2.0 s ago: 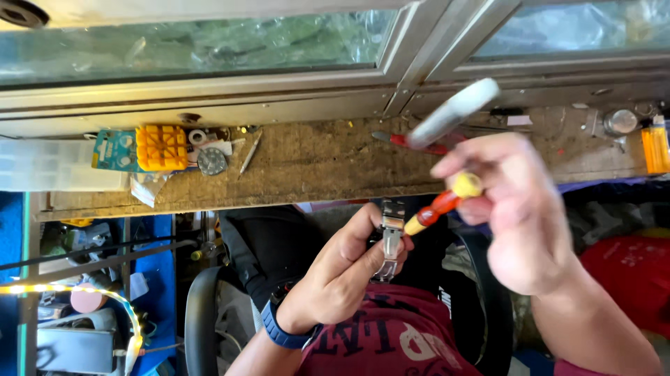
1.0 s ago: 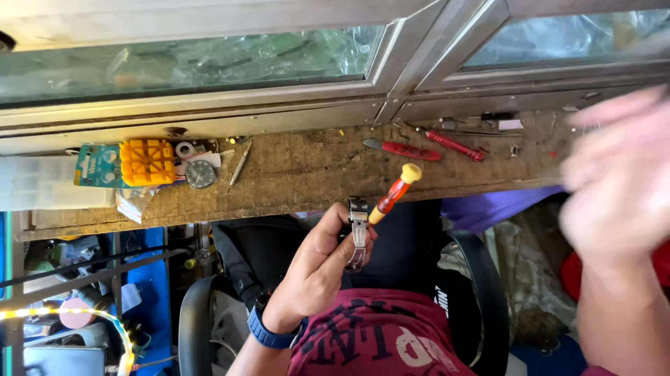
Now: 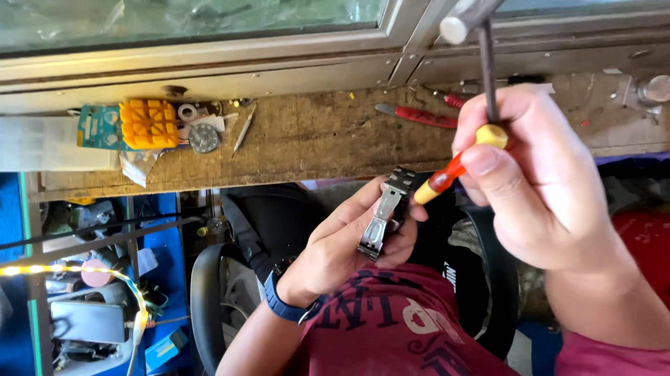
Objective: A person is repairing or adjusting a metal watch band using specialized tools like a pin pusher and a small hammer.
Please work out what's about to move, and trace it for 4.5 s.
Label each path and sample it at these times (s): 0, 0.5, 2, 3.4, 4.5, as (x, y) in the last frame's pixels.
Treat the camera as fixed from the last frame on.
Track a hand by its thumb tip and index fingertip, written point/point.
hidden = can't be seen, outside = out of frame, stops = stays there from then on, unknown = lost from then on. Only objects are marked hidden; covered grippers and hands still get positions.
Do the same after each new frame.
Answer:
metal band wristwatch: (385, 212) (391, 228) (392, 248) (412, 238) (418, 218)
red and yellow pin pusher: (453, 170) (456, 177) (469, 190) (476, 201) (491, 183)
small white-tipped hammer: (489, 84) (488, 92) (511, 89) (500, 139) (457, 166)
left hand: (381, 206)/(420, 217) (384, 213)/(425, 231) (393, 231)/(421, 256) (413, 237)/(422, 251) (417, 223)/(439, 218)
right hand: (473, 152)/(463, 141) (478, 154)/(464, 146) (496, 175)/(489, 160) (499, 197)/(480, 186) (482, 192)/(461, 180)

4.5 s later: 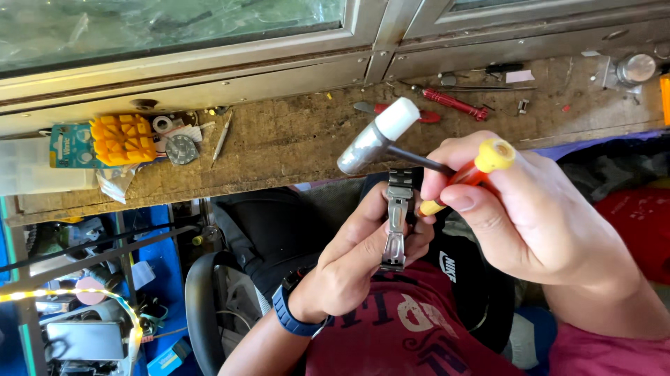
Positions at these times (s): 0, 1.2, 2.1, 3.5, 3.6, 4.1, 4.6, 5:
metal band wristwatch: (397, 219) (386, 211) (360, 191) (380, 208) stops
red and yellow pin pusher: (466, 180) (425, 180) (396, 155) (429, 171) stops
small white-tipped hammer: (431, 164) (503, 101) (491, 117) (423, 112) stops
left hand: (394, 225)/(419, 217) (384, 214)/(396, 213) (360, 195)/(373, 196) (374, 207)/(410, 203) (375, 208)/(407, 197) (377, 208)/(411, 198) stops
right hand: (457, 189)/(437, 177) (526, 152)/(490, 125) (542, 152)/(511, 149) (434, 168)/(422, 157) stops

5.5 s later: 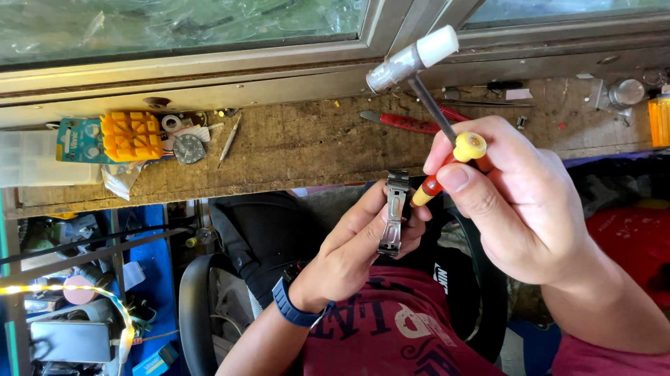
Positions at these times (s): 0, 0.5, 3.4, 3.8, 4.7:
metal band wristwatch: (394, 214) (396, 217) (367, 195) (365, 197) (391, 204)
red and yellow pin pusher: (441, 176) (435, 178) (402, 161) (402, 164) (436, 172)
small white-tipped hammer: (439, 118) (432, 125) (470, 151) (560, 103) (445, 122)
left hand: (392, 212)/(423, 211) (402, 218)/(415, 225) (366, 189)/(374, 201) (365, 188)/(374, 200) (395, 203)/(404, 217)
right hand: (452, 170)/(436, 161) (437, 178)/(432, 165) (548, 157)/(522, 150) (565, 151)/(535, 150) (442, 158)/(432, 169)

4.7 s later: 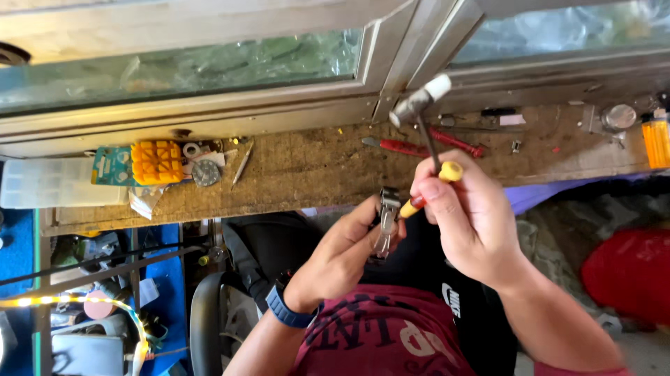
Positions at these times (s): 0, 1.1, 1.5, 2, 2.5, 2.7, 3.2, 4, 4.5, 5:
metal band wristwatch: (386, 222) (386, 238) (387, 245) (393, 251) (395, 253) (399, 256) (402, 249) (367, 217) (365, 213) (363, 213)
red and yellow pin pusher: (425, 193) (436, 201) (444, 209) (456, 220) (454, 221) (451, 227) (446, 221) (404, 180) (401, 181) (399, 179)
small white-tipped hammer: (431, 148) (441, 137) (441, 141) (456, 157) (456, 164) (446, 171) (434, 182) (614, 80) (575, 97) (589, 94)
left hand: (389, 222)/(399, 235) (381, 232)/(422, 238) (380, 238)/(425, 248) (384, 245)/(433, 254) (388, 248)/(432, 256) (396, 255)/(421, 260) (405, 251)/(418, 256) (370, 217)/(380, 224) (364, 207)/(373, 218) (364, 204)/(370, 217)
right hand: (429, 181)/(422, 190) (434, 179)/(434, 188) (451, 180)/(438, 209) (465, 189)/(454, 211) (463, 192)/(455, 213) (452, 195)/(449, 222) (446, 213)/(425, 209) (599, 147)/(579, 160) (572, 148)/(555, 142) (574, 152)/(552, 145)

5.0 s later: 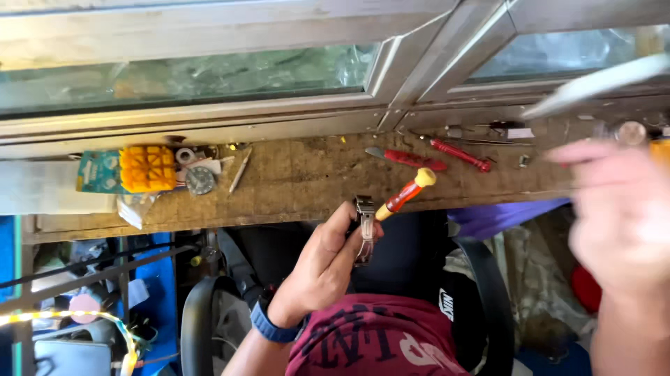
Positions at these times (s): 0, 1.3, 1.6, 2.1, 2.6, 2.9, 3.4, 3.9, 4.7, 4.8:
metal band wristwatch: (365, 229) (388, 230) (393, 229) (402, 229) (412, 228) (412, 230) (410, 236) (409, 239) (360, 228) (360, 228)
red and yellow pin pusher: (404, 194) (427, 204) (437, 211) (446, 210) (460, 216) (458, 222) (446, 228) (443, 229) (389, 196) (391, 197)
small white-tipped hammer: (607, 113) (436, 157) (460, 168) (469, 166) (511, 171) (507, 181) (488, 194) (483, 190) (576, 127) (486, 158)
left hand: (367, 220)/(372, 233) (389, 235)/(378, 243) (394, 236)/(386, 239) (406, 242)/(393, 238) (417, 240)/(415, 237) (416, 247)/(411, 241) (416, 258)/(397, 248) (409, 251)/(423, 246) (366, 231)/(367, 241) (366, 231)/(366, 243)
right hand: (588, 173)/(565, 164) (444, 188)/(433, 200) (455, 199)/(446, 200) (466, 196)/(455, 202) (499, 200)/(479, 208) (507, 205)/(499, 207) (508, 222)/(493, 210) (489, 221)/(485, 211) (593, 173)/(566, 187) (547, 182)/(532, 184)

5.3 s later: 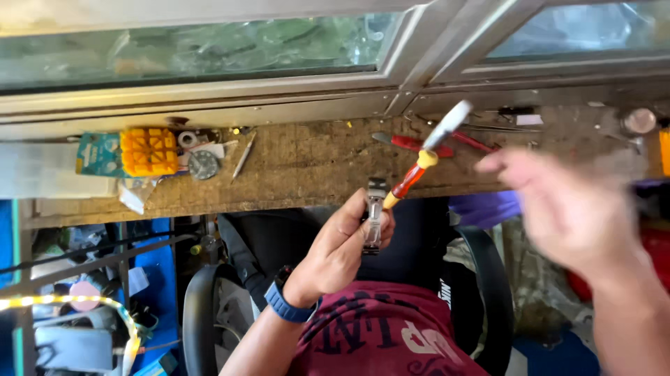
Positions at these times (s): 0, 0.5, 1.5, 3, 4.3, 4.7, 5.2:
metal band wristwatch: (375, 215) (413, 214) (310, 208) (421, 225) (423, 242) (431, 257) (400, 280)
red and yellow pin pusher: (409, 180) (477, 185) (452, 149) (459, 148) stops
small white-tipped hammer: (476, 149) (538, 113) (437, 156) (452, 163) stops
left hand: (378, 217)/(379, 228) (423, 223)/(409, 213) (249, 196)/(378, 179) (404, 201)/(404, 190) (400, 214)/(380, 244) (401, 269)/(424, 224) (379, 276)/(409, 286)
right hand: (539, 176)/(515, 170) (488, 164)/(493, 162) (451, 151)/(453, 140) (451, 216)/(433, 215) (473, 258)/(460, 223) (476, 261)/(450, 229) (416, 271)/(387, 268)

